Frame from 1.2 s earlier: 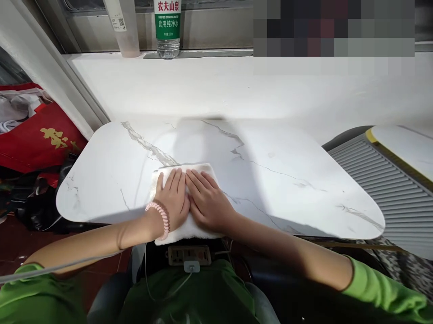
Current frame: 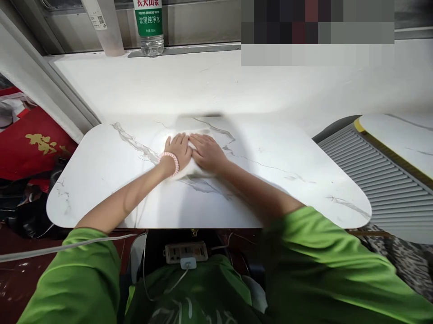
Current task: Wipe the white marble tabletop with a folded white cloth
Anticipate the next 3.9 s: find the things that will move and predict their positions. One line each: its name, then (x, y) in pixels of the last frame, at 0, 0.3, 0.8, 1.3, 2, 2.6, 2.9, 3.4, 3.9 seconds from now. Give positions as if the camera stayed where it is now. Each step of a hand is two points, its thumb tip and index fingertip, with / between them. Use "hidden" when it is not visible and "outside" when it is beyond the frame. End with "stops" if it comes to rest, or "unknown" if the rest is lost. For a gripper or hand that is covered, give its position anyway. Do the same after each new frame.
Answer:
folded white cloth: (191, 157) (211, 194) (210, 137) (217, 153) (238, 171) (227, 136) (254, 160) (300, 172) (267, 126)
left hand: (187, 147)/(188, 137) (212, 187)/(213, 169) (207, 129)/(208, 123) (217, 144)/(214, 134) (242, 162)/(238, 148) (228, 130)/(226, 122) (261, 151)/(252, 139) (307, 163)/(302, 150) (271, 117)/(270, 112)
right hand: (192, 150)/(186, 140) (216, 191)/(207, 169) (211, 131)/(204, 123) (220, 146)/(214, 135) (245, 164)/(234, 149) (231, 132)/(226, 123) (263, 153)/(253, 140) (314, 168)/(298, 151) (275, 121)/(265, 113)

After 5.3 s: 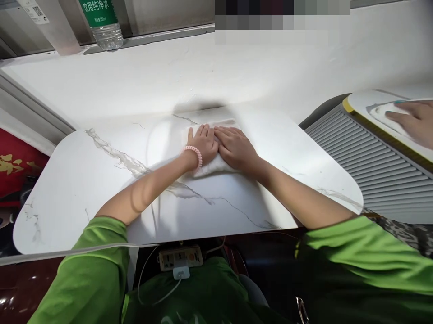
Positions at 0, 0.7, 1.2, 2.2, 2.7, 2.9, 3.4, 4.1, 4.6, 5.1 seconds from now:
folded white cloth: (214, 149) (204, 144) (191, 199) (175, 164) (163, 186) (156, 153) (149, 144) (121, 189) (120, 145) (76, 204)
left hand: (212, 141)/(212, 130) (201, 137)/(201, 127) (192, 193)/(191, 172) (170, 156)/(174, 142) (158, 174)/(164, 161) (153, 144)/(157, 135) (144, 137)/(148, 127) (116, 181)/(121, 166) (114, 138)/(120, 130) (71, 194)/(81, 177)
right hand: (217, 143)/(207, 132) (207, 139)/(199, 129) (196, 197)/(190, 174) (177, 158)/(176, 143) (162, 180)/(160, 166) (156, 148)/(152, 139) (150, 139)/(149, 129) (119, 187)/(117, 168) (117, 141)/(117, 133) (73, 202)/(78, 179)

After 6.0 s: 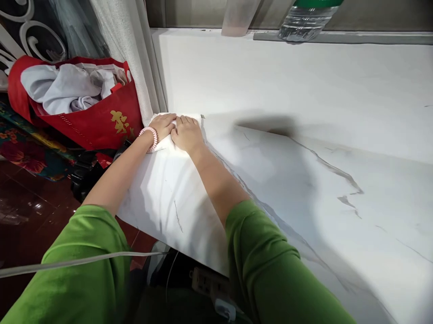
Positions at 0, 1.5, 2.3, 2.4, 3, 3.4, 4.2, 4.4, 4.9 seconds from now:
folded white cloth: (173, 133) (211, 142) (255, 200) (257, 177) (264, 167) (281, 254) (284, 161) (285, 176) (318, 245)
left hand: (173, 124)/(179, 117) (214, 133)/(217, 125) (262, 188)/(262, 170) (264, 165)/(264, 153) (271, 155)/(269, 146) (290, 242)/(291, 215) (287, 150)/(289, 140) (292, 166)/(293, 155) (329, 237)/(322, 207)
right hand: (175, 128)/(176, 119) (217, 138)/(215, 127) (266, 194)/(257, 172) (269, 171)/(259, 155) (276, 162)/(268, 147) (295, 254)/(289, 218) (296, 155)/(286, 141) (300, 172)/(289, 155) (335, 244)/(316, 208)

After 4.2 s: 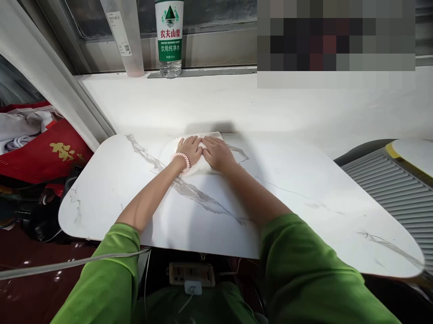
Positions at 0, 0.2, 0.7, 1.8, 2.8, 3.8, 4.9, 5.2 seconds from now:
folded white cloth: (202, 154) (203, 164) (219, 204) (235, 175) (279, 154) (226, 207) (203, 190) (192, 204)
left hand: (199, 147)/(201, 139) (201, 156)/(203, 148) (220, 195)/(218, 178) (236, 167)/(235, 155) (287, 146)/(282, 137) (230, 201)/(230, 182) (204, 184)/(207, 169) (194, 196)/(195, 179)
right hand: (204, 148)/(199, 141) (206, 159)/(201, 149) (223, 199)/(213, 179) (240, 170)/(235, 157) (290, 146)/(279, 138) (234, 201)/(229, 181) (208, 184)/(206, 168) (199, 194)/(192, 179)

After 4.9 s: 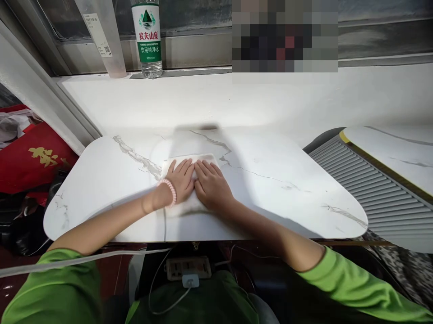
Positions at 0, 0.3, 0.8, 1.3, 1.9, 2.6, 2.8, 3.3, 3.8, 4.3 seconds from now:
folded white cloth: (192, 184) (183, 199) (169, 148) (156, 189) (146, 169) (150, 164) (150, 191) (147, 164) (145, 153) (96, 205)
left hand: (192, 179)/(194, 165) (184, 191)/(183, 175) (166, 144)/(170, 136) (155, 185)/(162, 170) (147, 166)/(151, 156) (151, 161)/(151, 152) (152, 186)/(151, 173) (147, 162)/(152, 151) (143, 149)/(148, 140) (95, 200)/(104, 181)
right hand: (196, 178)/(194, 164) (188, 188)/(181, 175) (172, 141)/(169, 136) (159, 183)/(159, 167) (148, 163)/(148, 154) (153, 158)/(149, 151) (156, 185)/(149, 172) (150, 158)/(149, 151) (147, 147)/(147, 141) (92, 201)/(101, 179)

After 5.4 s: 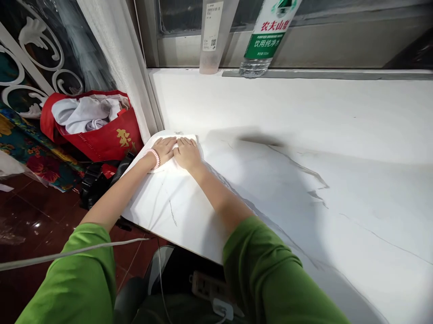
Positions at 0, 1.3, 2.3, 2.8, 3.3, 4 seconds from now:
folded white cloth: (174, 153) (234, 160) (255, 159) (258, 190) (266, 206) (287, 207)
left hand: (174, 150)/(177, 141) (233, 155)/(235, 145) (258, 152)/(259, 146) (262, 185)/(263, 171) (271, 200)/(273, 182) (291, 199)/(292, 182)
right hand: (177, 147)/(176, 142) (241, 152)/(231, 147) (266, 152)/(255, 146) (272, 185)/(262, 172) (279, 198)/(266, 179) (303, 199)/(291, 181)

